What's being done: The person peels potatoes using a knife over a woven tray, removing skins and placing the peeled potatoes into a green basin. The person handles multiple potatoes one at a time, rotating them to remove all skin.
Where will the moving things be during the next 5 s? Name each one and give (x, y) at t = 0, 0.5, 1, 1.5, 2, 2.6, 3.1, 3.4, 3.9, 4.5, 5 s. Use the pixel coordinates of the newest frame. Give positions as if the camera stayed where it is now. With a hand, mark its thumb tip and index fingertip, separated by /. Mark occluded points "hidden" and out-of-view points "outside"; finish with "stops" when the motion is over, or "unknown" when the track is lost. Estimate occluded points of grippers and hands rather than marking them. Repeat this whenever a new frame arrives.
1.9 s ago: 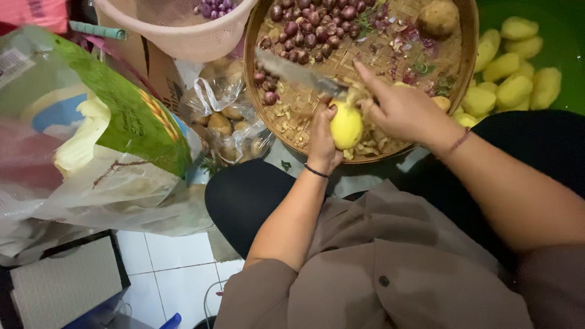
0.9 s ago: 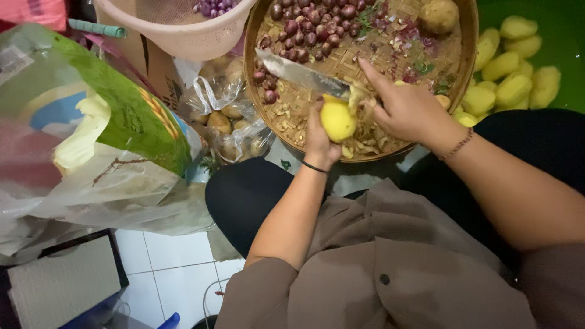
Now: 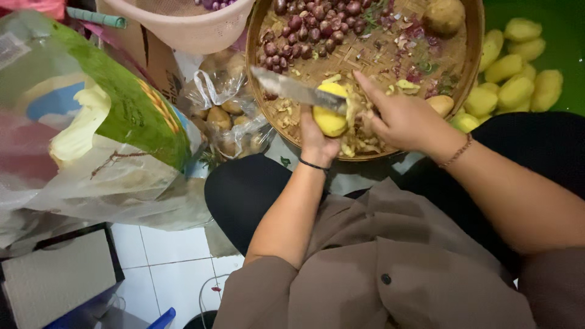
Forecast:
large kitchen knife: (313, 96) (310, 123) (316, 110) (321, 92) (357, 96) (375, 89) (375, 89) (375, 89) (375, 89) (345, 107) (344, 119)
large peeled yellow potato: (331, 111) (330, 108) (331, 107) (339, 114) (321, 107) (383, 87) (489, 74) (490, 73) hidden hidden hidden
left hand: (305, 100)/(327, 90) (310, 97)/(330, 90) (305, 98)/(332, 88) (315, 99)/(334, 89) (297, 99)/(312, 87) (339, 107)/(344, 76) (300, 94)/(313, 81) (301, 87)/(311, 77) (256, 83)/(261, 54) (244, 102)/(250, 69) (269, 114)/(264, 81)
right hand: (366, 117)/(360, 74) (362, 138)/(347, 96) (370, 126)/(363, 80) (376, 115)/(369, 72) (380, 115)/(378, 72) (377, 98)/(384, 53) (477, 82)/(500, 65) (473, 86)/(490, 60) (501, 54)/(520, 20) (404, 128)/(406, 109) (392, 132)/(396, 108)

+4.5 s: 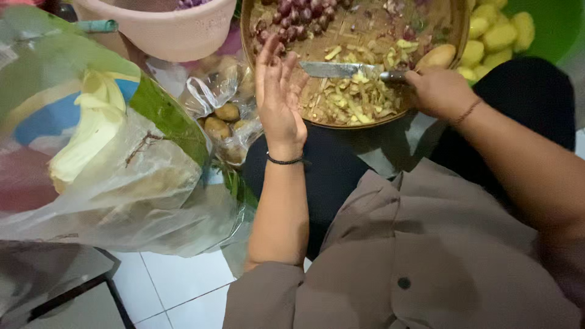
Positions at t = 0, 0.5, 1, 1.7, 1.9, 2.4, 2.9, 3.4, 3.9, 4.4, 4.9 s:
large kitchen knife: (361, 71) (364, 80) (374, 82) (446, 46) (443, 55) (502, 27) (506, 14) (461, 4) outside outside (402, 10)
left hand: (272, 66)/(271, 38) (293, 81)/(282, 54) (389, 108)/(380, 70) (350, 111)/(329, 84) (360, 148)/(354, 124) (345, 138)/(341, 138) (360, 132)/(353, 134) (377, 133)/(366, 127) (289, 219)/(286, 223) (284, 228)/(284, 231) (275, 205)/(277, 208)
right hand: (411, 95)/(409, 77) (401, 98)/(400, 76) (402, 107)/(394, 77) (451, 91)/(444, 64) (454, 110)/(441, 99) (491, 100)/(486, 89) (496, 104)/(491, 94) (473, 92)/(468, 80) (460, 71)/(453, 59) (430, 50)/(426, 37) (438, 80)/(431, 67)

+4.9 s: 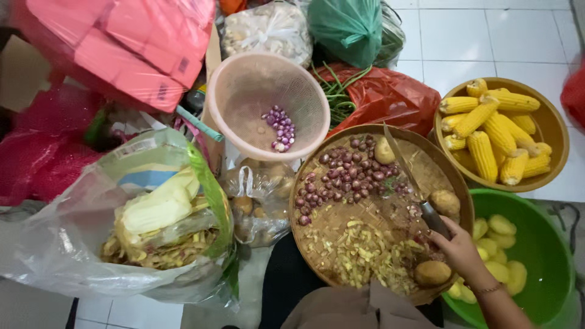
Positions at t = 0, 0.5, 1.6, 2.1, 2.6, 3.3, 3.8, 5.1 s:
large kitchen knife: (413, 183) (448, 195) (459, 218) (480, 224) (497, 218) (362, 199) (283, 223) (304, 228)
oval light brown potato: (432, 272) (432, 272) (515, 300) (445, 296) (384, 292) (279, 256) (274, 252) (316, 284)
left hand: (255, 277)/(255, 279) (259, 291)/(256, 295) (433, 253)/(445, 234) (433, 258)/(452, 226) (369, 229)/(362, 198) (278, 179)/(286, 173) (281, 175)/(297, 175) (310, 208)/(314, 206)
right hand: (430, 232)/(429, 216) (451, 234)/(440, 219) (439, 258)/(436, 245) (460, 266)/(461, 250) (460, 268)/(458, 260) (385, 236)/(372, 209) (326, 251)/(324, 224) (333, 260)/(335, 232)

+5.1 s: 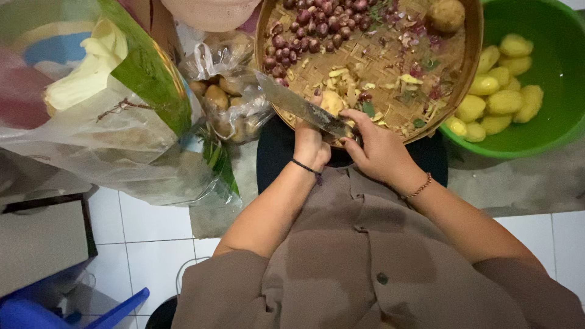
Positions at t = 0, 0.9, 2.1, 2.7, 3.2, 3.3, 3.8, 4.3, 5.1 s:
large kitchen knife: (311, 112) (313, 105) (313, 98) (340, 106) (342, 105) (341, 104) (346, 99) (346, 95) (356, 88)
oval light brown potato: (332, 106) (337, 108) (338, 102) (331, 121) (332, 124) (335, 127) (337, 124) (338, 122) (332, 108)
left hand: (316, 100)/(320, 100) (322, 97)/(332, 96) (320, 105)/(323, 98) (322, 98)/(339, 98) (326, 102)/(343, 103) (332, 104)/(347, 109) (331, 101)/(346, 102) (326, 102)/(344, 100) (320, 93)/(320, 92)
right hand: (346, 142)/(346, 113) (347, 137)/(352, 113) (349, 130)/(352, 104) (369, 126)/(352, 101) (372, 125)/(353, 102) (371, 124)/(353, 100) (374, 121)/(357, 99) (375, 123)/(360, 96) (376, 117)/(379, 79)

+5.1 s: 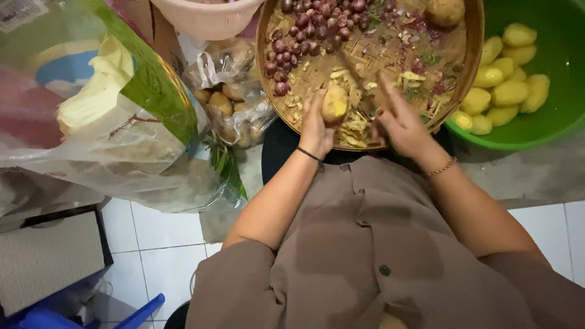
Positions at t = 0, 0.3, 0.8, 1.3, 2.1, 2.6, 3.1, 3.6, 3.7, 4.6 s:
large kitchen knife: (356, 82) (328, 100) (320, 113) (316, 112) (317, 114) (317, 111) (314, 125) (313, 117) (313, 117) (319, 115)
oval light brown potato: (335, 104) (336, 106) (336, 107) (334, 114) (337, 115) (338, 121) (340, 114) stops
left hand: (321, 90)/(322, 90) (324, 97)/(329, 92) (321, 102)/(332, 100) (320, 110)/(331, 106) (322, 108)/(336, 106) (320, 111)/(339, 110) (328, 106)/(332, 100) (331, 109)/(334, 102) (331, 109)/(334, 101) (327, 109)/(328, 97)
right hand: (378, 110)/(380, 72) (361, 132)/(357, 104) (353, 138)/(353, 112) (349, 138)/(352, 113) (352, 141)/(354, 113) (353, 138)/(359, 111) (348, 145)/(349, 118) (349, 141)/(352, 115) (351, 143)/(351, 117) (356, 141)/(354, 110)

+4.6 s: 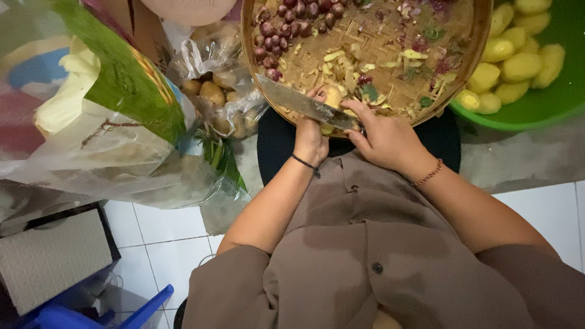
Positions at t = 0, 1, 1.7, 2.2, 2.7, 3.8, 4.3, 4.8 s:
large kitchen knife: (311, 108) (312, 105) (316, 100) (322, 98) (333, 85) (307, 105) (307, 100) (311, 92)
oval light brown potato: (332, 103) (332, 114) (335, 114) (332, 117) (327, 112) (333, 103) (335, 105) (335, 108)
right hand: (351, 134)/(348, 101) (349, 133)/(349, 103) (354, 130)/(357, 104) (360, 130)/(359, 96) (368, 122)/(364, 88) (344, 133)/(348, 104) (345, 132)/(348, 102) (345, 125)/(349, 98)

